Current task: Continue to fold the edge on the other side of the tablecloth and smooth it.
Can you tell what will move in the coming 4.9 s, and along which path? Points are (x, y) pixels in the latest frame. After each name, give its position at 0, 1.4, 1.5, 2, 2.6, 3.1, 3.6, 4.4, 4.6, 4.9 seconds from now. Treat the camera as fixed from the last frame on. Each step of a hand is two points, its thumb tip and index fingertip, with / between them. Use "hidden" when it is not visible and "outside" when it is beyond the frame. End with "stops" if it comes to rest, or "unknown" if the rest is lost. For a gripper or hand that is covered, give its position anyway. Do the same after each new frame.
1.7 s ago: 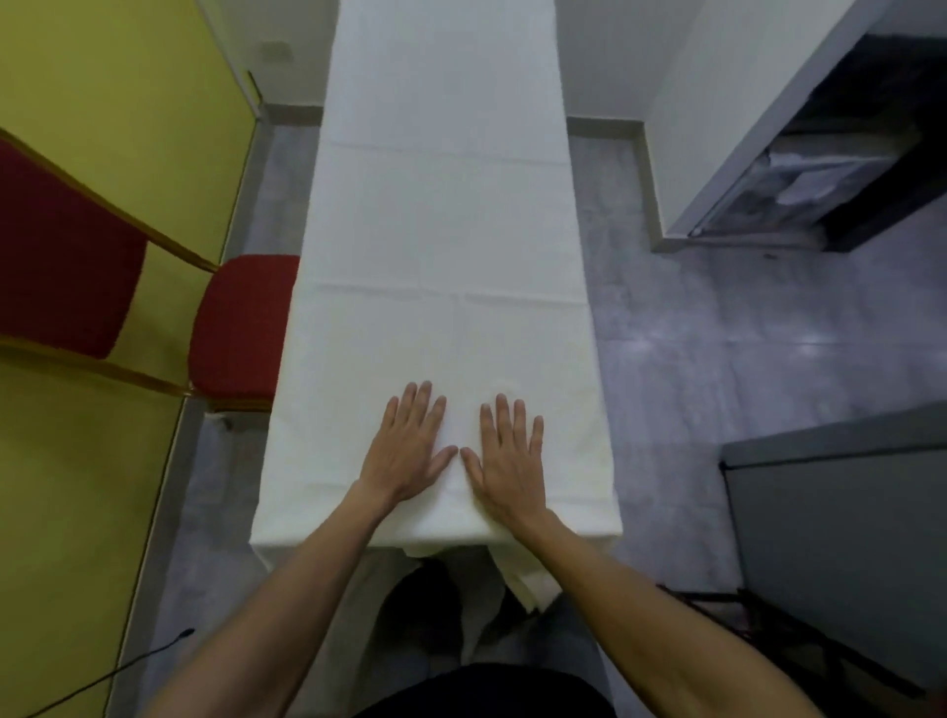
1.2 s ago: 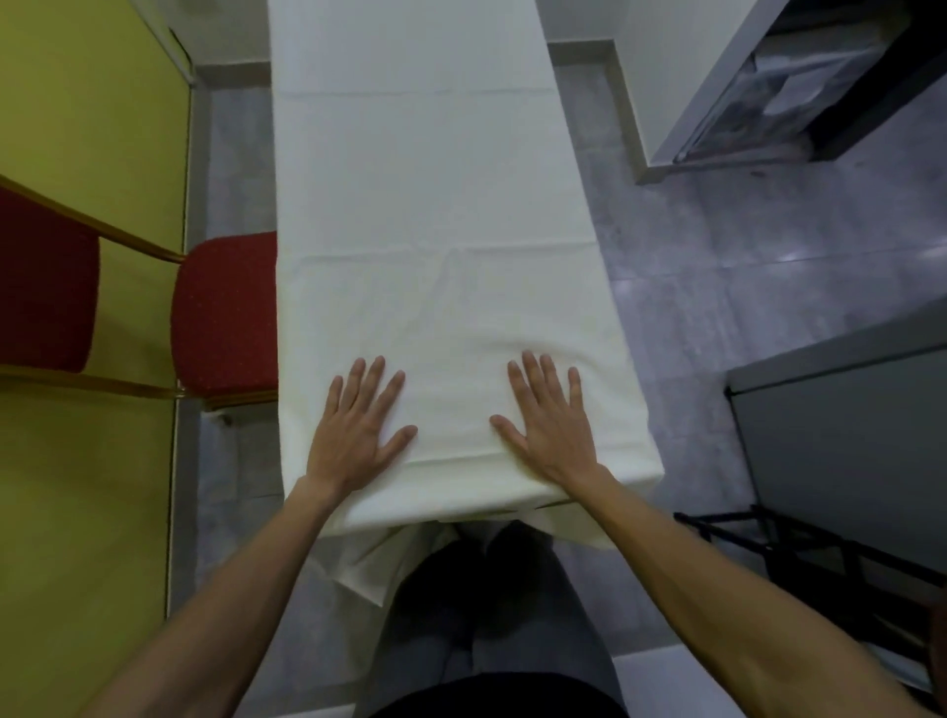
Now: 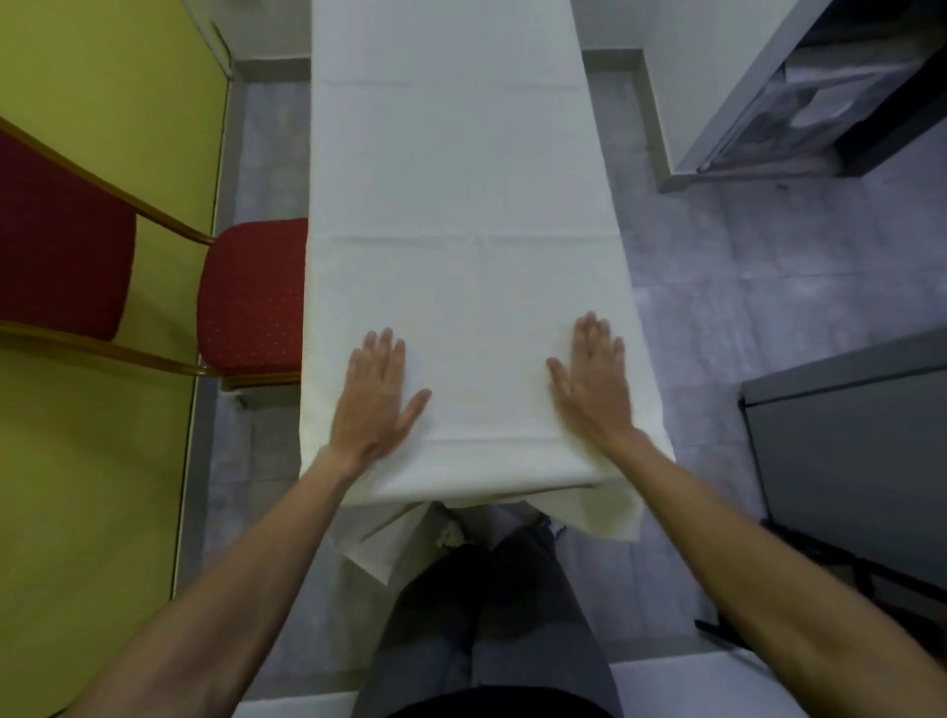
white tablecloth: (466, 252) (530, 277) (531, 280) (549, 319) (537, 361) (538, 341) (534, 336) (555, 374) (556, 371) (546, 363)
left hand: (422, 389)/(394, 343) (671, 455)/(684, 422) (679, 480)/(689, 453) (686, 487)/(716, 455) (688, 491)/(708, 457) (690, 499)/(709, 465) (680, 485)/(706, 460) (676, 500)/(694, 472) (674, 505)/(697, 474) (681, 506)/(703, 468)
right hand: (555, 365)/(586, 325) (672, 470)/(670, 456) (660, 480)/(669, 468) (635, 488)/(634, 484) (677, 652)/(666, 654) (638, 562)/(680, 547) (630, 488)/(630, 489) (656, 654)/(643, 652) (656, 667)/(646, 649) (585, 621)/(587, 610)

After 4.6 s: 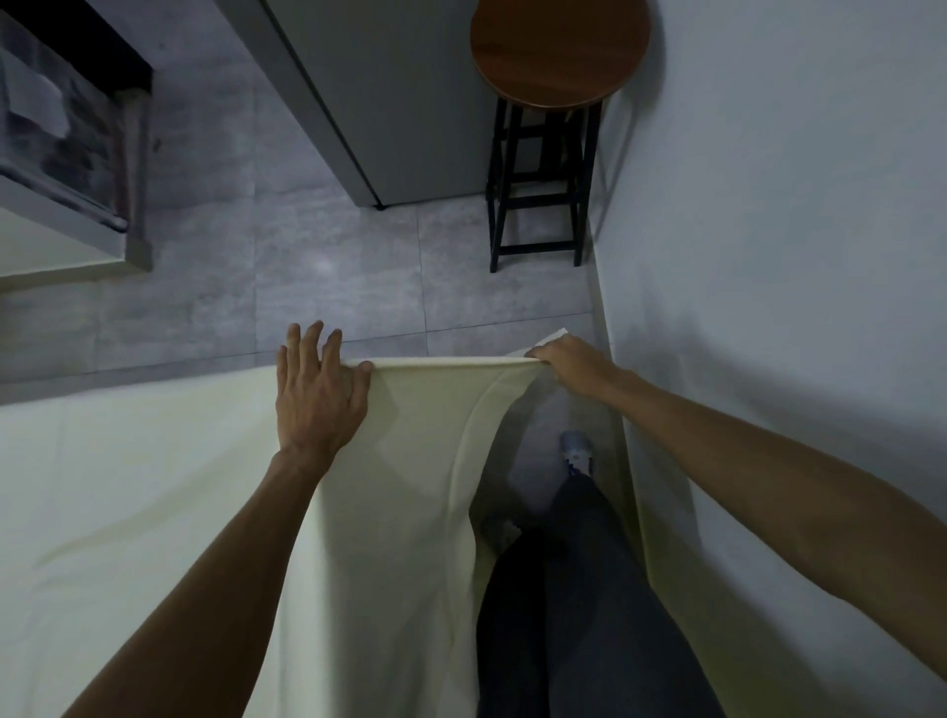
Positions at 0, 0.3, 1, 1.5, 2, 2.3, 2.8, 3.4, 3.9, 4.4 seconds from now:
white tablecloth: (178, 518) (167, 531) (136, 544) (151, 531) (179, 502) (178, 512) (176, 512) (173, 511) (163, 517) (149, 523)
left hand: (362, 364)/(333, 335) (360, 358)/(325, 330) (328, 361)/(250, 332) (335, 381)/(256, 335) (332, 373)/(257, 330) (332, 373)/(258, 330) (331, 369)/(256, 329) (331, 371)/(256, 330) (329, 368)/(256, 327) (329, 370)/(264, 323)
right hand: (545, 369)/(533, 373) (511, 435)/(511, 423) (386, 544)/(386, 536) (402, 560)/(400, 527) (337, 340)/(323, 344) (379, 366)/(381, 379) (362, 366)/(371, 359) (372, 384)/(380, 370) (348, 375)/(354, 352) (349, 357)/(353, 344)

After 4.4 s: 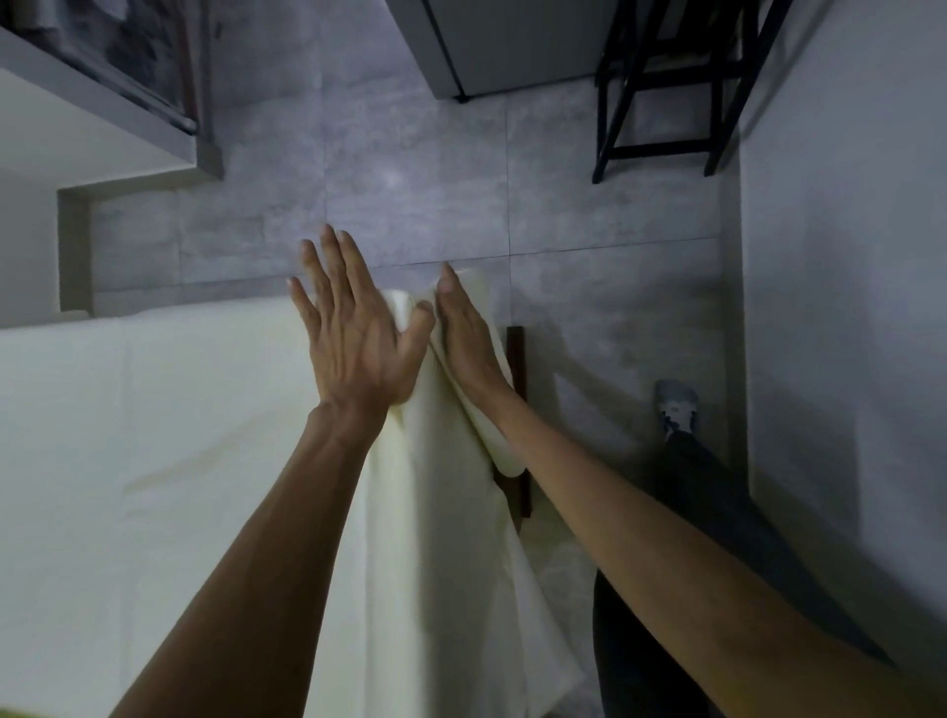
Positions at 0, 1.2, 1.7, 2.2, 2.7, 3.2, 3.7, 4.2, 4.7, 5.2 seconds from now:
white tablecloth: (215, 481) (213, 503) (44, 601) (37, 656) (10, 706) outside (42, 587) (39, 569) outside outside
left hand: (421, 303)/(338, 235) (422, 298)/(340, 240) (404, 457)/(294, 427) outside outside outside (322, 651)/(272, 691) (290, 631)/(257, 667) outside outside
right hand: (443, 286)/(445, 269) (473, 314)/(471, 317) (395, 276)/(425, 252) (363, 411)/(398, 302) (356, 528)/(364, 437) outside (277, 565)/(220, 549) (251, 588)/(202, 570) outside outside

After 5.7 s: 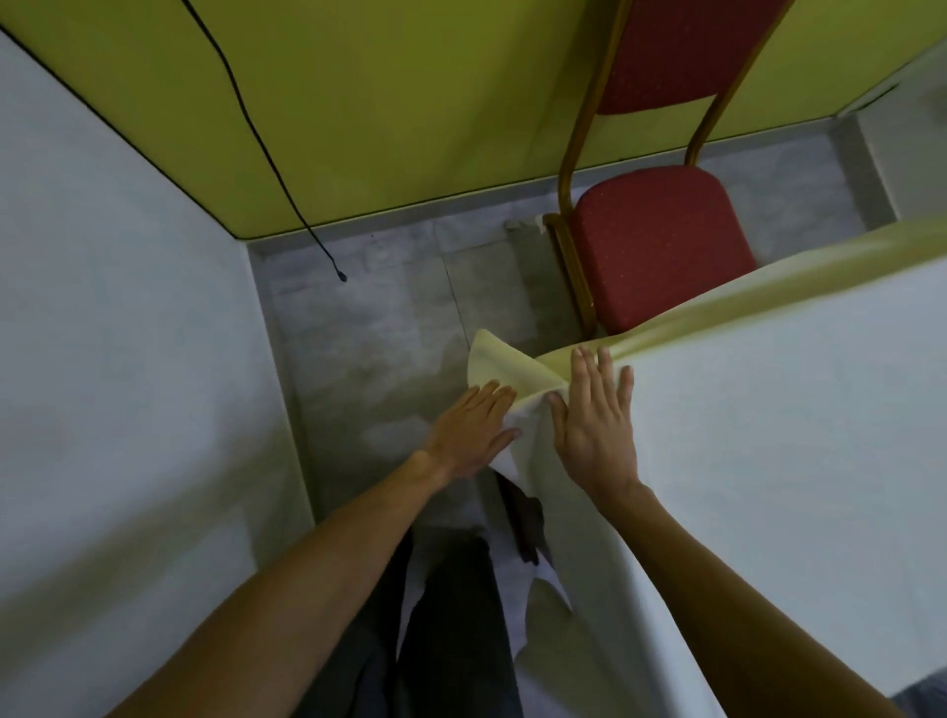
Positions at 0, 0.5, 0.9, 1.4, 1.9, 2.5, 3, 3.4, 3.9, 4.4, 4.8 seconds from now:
white tablecloth: (784, 466) (739, 505) (710, 513) (738, 499) (717, 501) (718, 502) (715, 506) (722, 493) (707, 483) (615, 474) (581, 483)
left hand: (519, 426)/(510, 391) (402, 451)/(413, 434) (334, 441)/(335, 424) (563, 430)/(556, 373) (515, 438)/(502, 386) (482, 425)/(476, 414) (509, 485)/(500, 464) (565, 516)/(546, 475) (546, 376)/(560, 352) (504, 397)/(512, 398) (533, 379)/(552, 380)
right hand: (556, 390)/(578, 355) (558, 390)/(576, 358) (556, 394)/(573, 363) (558, 393)/(569, 363) (554, 396)/(568, 368) (552, 398)/(566, 370) (537, 403)/(565, 364) (557, 402)/(566, 370) (560, 407)/(567, 365) (558, 400)/(562, 359) (558, 402)/(563, 359)

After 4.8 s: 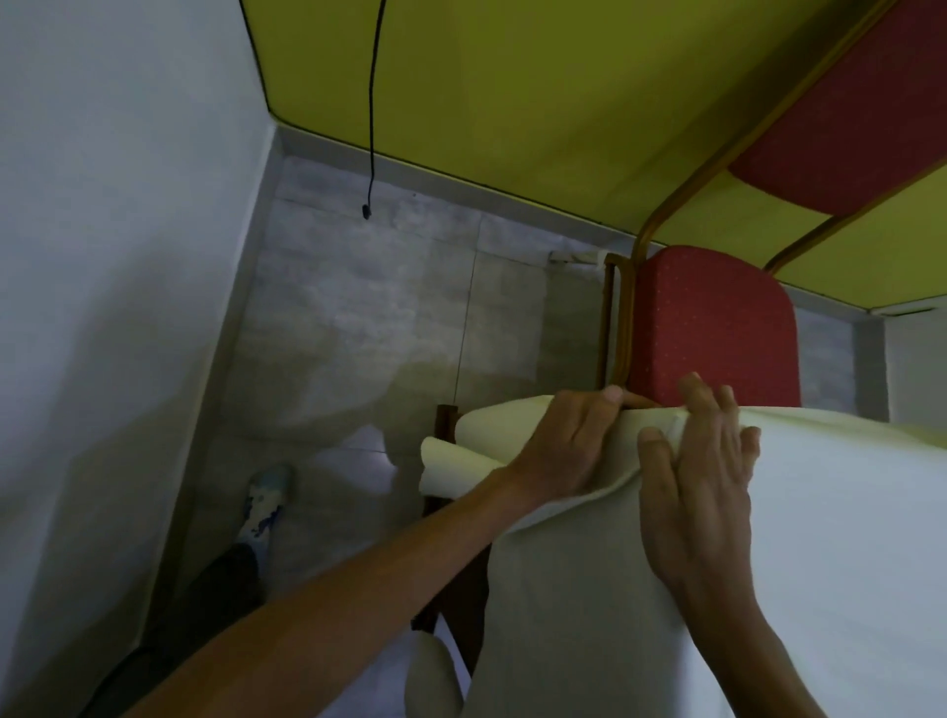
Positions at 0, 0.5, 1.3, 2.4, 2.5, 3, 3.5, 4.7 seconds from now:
white tablecloth: (629, 570) (628, 555) (633, 561) (667, 629) (673, 648) (719, 667) (709, 687) (706, 674)
left hand: (604, 394)/(618, 408) (526, 413)/(533, 389) (510, 407)/(505, 388) (520, 488)/(486, 450) (541, 462)/(512, 415) (508, 496)/(475, 455) (584, 452)/(553, 402) (546, 504)/(506, 452)
right hand: (659, 433)/(680, 377) (657, 431)/(680, 376) (655, 432)/(673, 379) (657, 437)/(673, 387) (659, 439)/(673, 389) (661, 435)/(673, 389) (661, 433)/(728, 369) (660, 427)/(733, 377)

